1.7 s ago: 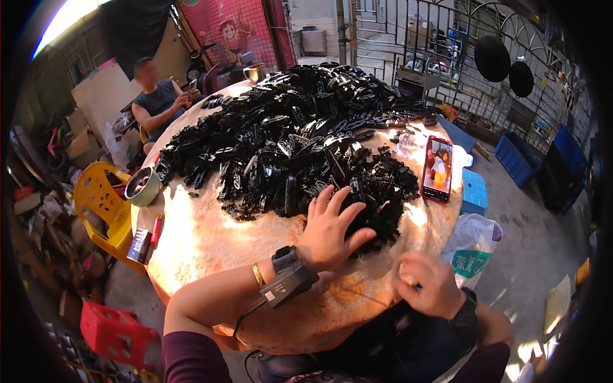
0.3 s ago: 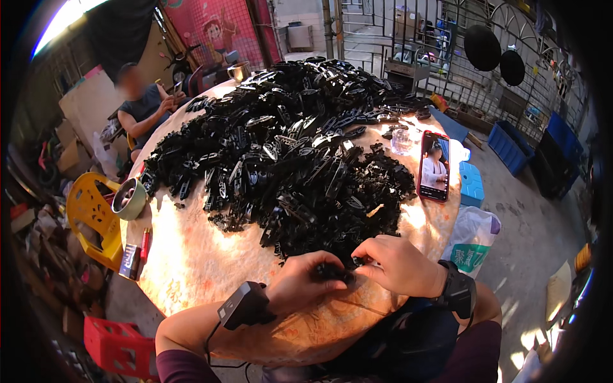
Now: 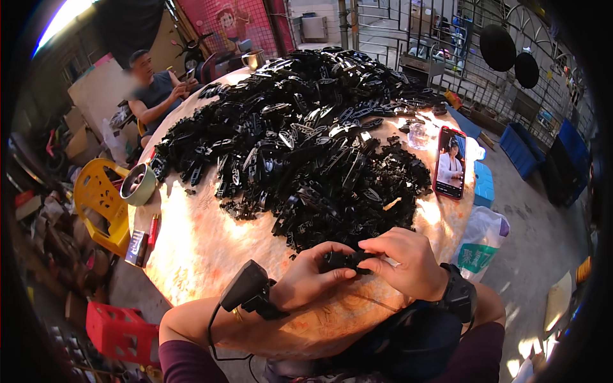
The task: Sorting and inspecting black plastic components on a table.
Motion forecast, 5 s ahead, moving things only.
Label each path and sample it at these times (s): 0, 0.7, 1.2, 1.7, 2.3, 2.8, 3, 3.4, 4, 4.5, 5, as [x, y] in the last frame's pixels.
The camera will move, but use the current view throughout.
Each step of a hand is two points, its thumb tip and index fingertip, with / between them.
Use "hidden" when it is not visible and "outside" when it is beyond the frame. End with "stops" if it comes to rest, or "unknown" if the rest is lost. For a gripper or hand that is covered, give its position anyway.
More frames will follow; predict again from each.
black oblong plastic component: [345, 260] [343, 262] [356, 275] [354, 290] [354, 308] stops
black oblong plastic component: hidden hidden hidden hidden [286, 208] [342, 264] [347, 277] [338, 265] [343, 265] [338, 270] [346, 267]
left hand: [352, 272]/[353, 252] [349, 268]/[353, 249] [352, 283]/[357, 256] [311, 236]/[314, 218] [280, 223]/[279, 209] [340, 276]/[342, 261] [346, 284]/[349, 265] [344, 273]/[345, 260] [342, 273]/[348, 251] [334, 251]/[351, 255] [339, 267]/[349, 263]
right hand: [364, 266]/[364, 250] [366, 279]/[361, 267] [370, 283]/[372, 265] [370, 297]/[368, 284] [378, 259]/[383, 259] [384, 241]/[388, 238] [382, 248]/[384, 240] [364, 270]/[362, 266] [362, 273]/[363, 268] [367, 279]/[355, 273] [363, 285]/[357, 273]

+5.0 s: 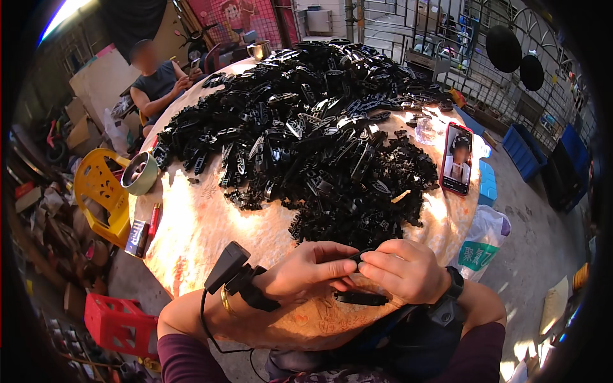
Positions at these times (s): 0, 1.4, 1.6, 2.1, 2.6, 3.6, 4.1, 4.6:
black oblong plastic component: [354, 259] [359, 298] stops
black oblong plastic component: hidden [346, 228] [356, 249] [356, 256] [357, 252] [363, 271] [360, 286] [360, 286]
left hand: [347, 258]/[356, 255] [331, 241]/[330, 219] [342, 261]/[346, 243] [348, 264]/[350, 247] [351, 260]/[354, 244] [336, 248]/[340, 223] [305, 201]/[318, 182] [318, 227]/[328, 198]
right hand: [371, 277]/[366, 265] [376, 268]/[374, 253] [385, 255]/[384, 247] [382, 242]/[382, 234] [372, 252]/[377, 245] [374, 280]/[371, 267] [358, 266]/[357, 248] [369, 257]/[369, 248]

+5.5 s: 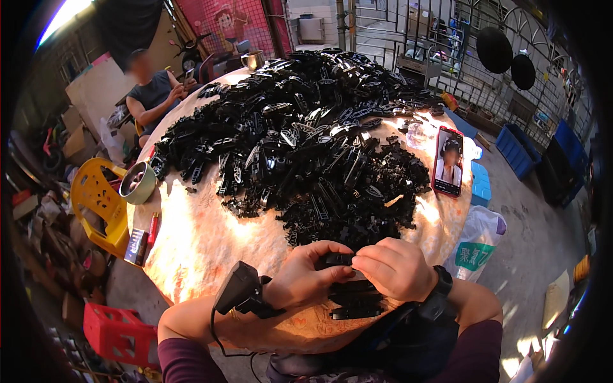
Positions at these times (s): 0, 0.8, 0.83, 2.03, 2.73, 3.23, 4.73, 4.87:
black oblong plastic component: [339, 259] [349, 268] [349, 267] [387, 282] stops
black oblong plastic component: hidden hidden hidden [339, 240] [337, 250] [341, 254] [346, 273] [353, 283]
left hand: [348, 269]/[350, 252] [344, 278]/[348, 254] [344, 278]/[348, 254] [343, 256]/[343, 228] [340, 260]/[341, 234] [341, 263]/[341, 243] [350, 278]/[353, 260] [354, 287]/[362, 270]
right hand: [363, 273]/[357, 260] [360, 276]/[364, 259] [359, 276]/[364, 259] [351, 246]/[349, 235] [375, 259]/[373, 256] [373, 247]/[380, 243] [377, 232]/[380, 211] [382, 208]/[384, 191]

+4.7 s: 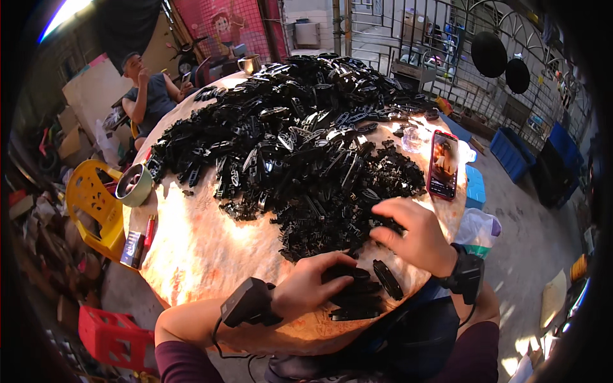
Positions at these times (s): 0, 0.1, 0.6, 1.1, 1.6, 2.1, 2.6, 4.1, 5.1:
black oblong plastic component: [345, 275] [352, 284] stops
black oblong plastic component: [370, 195] [372, 197] [352, 204] [336, 252] [339, 260] [338, 259] [339, 258] [350, 277] [350, 277]
black oblong plastic component: hidden hidden hidden hidden hidden hidden hidden [335, 238] [343, 253]
left hand: [348, 279]/[351, 262] [352, 288]/[360, 272] [341, 258]/[340, 229] [339, 260]/[343, 243] [344, 267]/[346, 249] [346, 267]/[346, 249] [348, 269]/[346, 250] [335, 252]/[324, 215] [337, 261]/[342, 243]
right hand: [375, 234]/[378, 213] [379, 210]/[381, 193] [373, 212]/[377, 201] [387, 249]/[398, 243] [364, 262]/[374, 244] [358, 255]/[353, 249] [362, 273]/[353, 262] [348, 250]/[347, 230] [374, 221]/[375, 214]

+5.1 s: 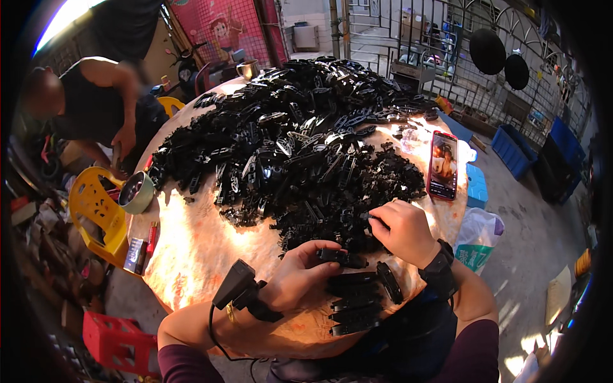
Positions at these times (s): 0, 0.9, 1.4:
right hand: [373, 225]/[374, 218] [350, 268]/[352, 251] [358, 276]/[359, 258]

